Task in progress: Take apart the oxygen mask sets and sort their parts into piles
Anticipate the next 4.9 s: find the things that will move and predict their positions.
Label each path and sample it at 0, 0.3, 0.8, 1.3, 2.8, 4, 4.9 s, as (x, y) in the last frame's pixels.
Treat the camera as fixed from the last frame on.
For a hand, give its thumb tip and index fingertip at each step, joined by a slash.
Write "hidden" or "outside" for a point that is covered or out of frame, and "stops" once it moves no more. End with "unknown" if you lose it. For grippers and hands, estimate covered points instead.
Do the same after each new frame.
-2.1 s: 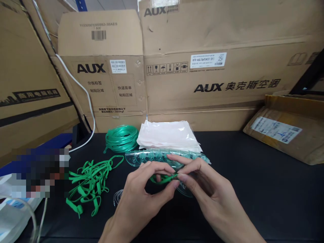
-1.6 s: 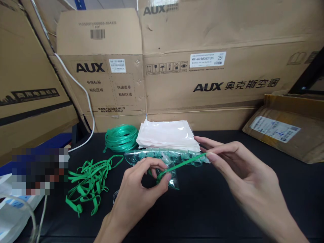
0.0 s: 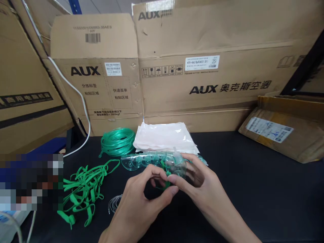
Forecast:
clear green oxygen mask: (176, 167) (176, 169) (216, 148) hidden (199, 194) outside (241, 172)
green elastic strap: (167, 177) (165, 180) (189, 171) hidden (168, 210) (289, 186) (230, 211)
coil of green oxygen tubing: hidden hidden hidden (118, 138) (109, 100) (168, 208) (166, 197)
left hand: (169, 185)/(167, 183) (171, 183)/(172, 184) (166, 183)/(166, 181) (131, 137)/(127, 135) (114, 84)/(105, 96) outside/(184, 230) (180, 217)/(182, 213)
right hand: (168, 173)/(174, 160) (167, 173)/(171, 161) (209, 152)/(207, 141) unknown

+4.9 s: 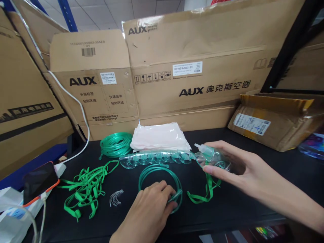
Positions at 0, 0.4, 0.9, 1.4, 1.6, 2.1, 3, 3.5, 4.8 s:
clear green oxygen mask: (214, 159) (196, 170) (188, 190) (180, 199) (180, 202) (176, 186) (176, 188) stops
green elastic strap: (206, 190) (195, 201) (197, 215) (192, 231) (184, 228) (181, 220) (183, 222) (181, 223) (180, 223)
left hand: (173, 204)/(175, 201) (150, 214)/(156, 208) (157, 198)/(161, 192) (158, 194)/(163, 191) (159, 194)/(165, 194) (160, 180)/(163, 178) (157, 180)/(165, 182) (158, 183)/(165, 186) (159, 180)/(167, 184)
right hand: (202, 166)/(201, 152) (187, 172)/(184, 161) (184, 198)/(176, 178) (172, 207)/(170, 187) (174, 208)/(169, 189) (172, 191)/(170, 184) (171, 184)/(175, 192) (172, 192)/(170, 180) (172, 190)/(169, 181)

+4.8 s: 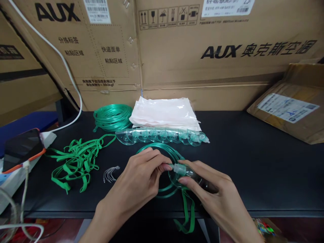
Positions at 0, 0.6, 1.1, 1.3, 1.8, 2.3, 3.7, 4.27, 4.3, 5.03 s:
clear green oxygen mask: (184, 175) (186, 172) (184, 175) (184, 174) (182, 172) (183, 166) (174, 166) (180, 166) (180, 166) (225, 156)
green elastic strap: (187, 213) (196, 215) (191, 211) (190, 212) (188, 215) (189, 202) (173, 154) (174, 160) (174, 160) (232, 157)
coil of green oxygen tubing: (160, 170) (159, 170) (160, 171) (160, 171) (158, 170) (159, 171) (161, 180) (169, 185) (169, 185) (194, 177)
left hand: (163, 162)/(173, 168) (168, 165)/(175, 163) (165, 162)/(172, 164) (165, 161)/(172, 165) (161, 163)/(170, 167) (169, 167)/(170, 169) (151, 160)/(155, 162) (160, 165)/(166, 163) (160, 164)/(166, 164) (193, 140)/(203, 135)
right hand: (179, 175)/(176, 164) (179, 175)/(178, 157) (182, 172)/(176, 159) (183, 171)/(177, 160) (180, 176)/(176, 161) (185, 170)/(183, 150) (178, 177)/(173, 151) (188, 178)/(176, 151) (188, 177)/(176, 151) (218, 166)/(201, 151)

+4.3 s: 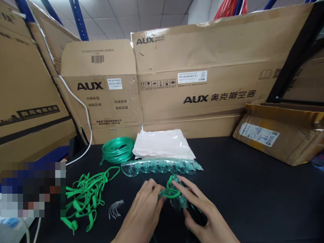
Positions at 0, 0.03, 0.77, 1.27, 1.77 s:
clear green oxygen mask: (177, 195) (177, 195) (206, 182) (218, 188) (221, 188)
green elastic strap: (172, 189) (172, 189) (210, 182) (219, 190) (223, 191)
coil of green oxygen tubing: (170, 217) (170, 217) (186, 203) (197, 195) (197, 196)
left hand: (160, 196)/(166, 194) (160, 195)/(166, 194) (181, 170)/(188, 165) (188, 155)/(184, 146) (191, 143)/(186, 138)
right hand: (186, 207)/(172, 180) (186, 207)/(172, 180) (199, 190)/(190, 179) (216, 194)/(203, 179) (220, 191)/(207, 179)

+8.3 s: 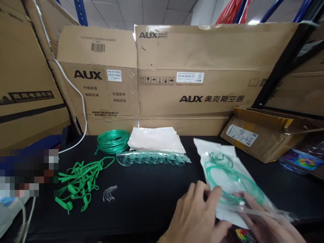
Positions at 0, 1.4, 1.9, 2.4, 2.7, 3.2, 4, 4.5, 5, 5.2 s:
clear green oxygen mask: (219, 164) (210, 167) (200, 150) (190, 141) stops
green elastic strap: (218, 161) (210, 163) hidden hidden hidden hidden (188, 138) stops
coil of green oxygen tubing: (234, 185) (220, 180) (204, 157) (194, 146) stops
white and clear packaging pouch: (234, 182) (221, 186) (207, 161) (197, 149) stops
clear green oxygen mask: hidden hidden (181, 158) (181, 158) (181, 158) (182, 156) (159, 195) (164, 195) stops
left hand: (233, 226)/(225, 195) (221, 223)/(220, 222) unknown

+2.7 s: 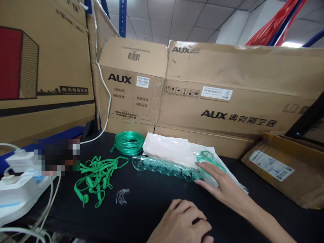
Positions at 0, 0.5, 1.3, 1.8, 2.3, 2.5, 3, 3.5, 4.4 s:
clear green oxygen mask: (198, 175) (199, 174) (172, 213) (177, 214) (177, 213) (178, 213) (178, 209) (172, 207) (181, 199)
curved metal nose clip: hidden hidden hidden hidden hidden (129, 187) (144, 197) (160, 204) (172, 189)
left hand: (212, 237)/(209, 229) (205, 231)/(204, 223) (128, 183)/(130, 184) (132, 183)/(128, 191) (136, 185)/(133, 193) (135, 186)/(134, 192) (143, 196)/(147, 191) (154, 194)/(157, 205) (175, 185)/(169, 199)
right hand: (199, 178)/(196, 162) (201, 178)/(195, 162) (169, 224)/(163, 198) (173, 222)/(170, 196) (173, 219)/(169, 200) (174, 218)/(170, 201) (177, 213)/(177, 200) (169, 209)/(168, 195) (176, 202)/(178, 191)

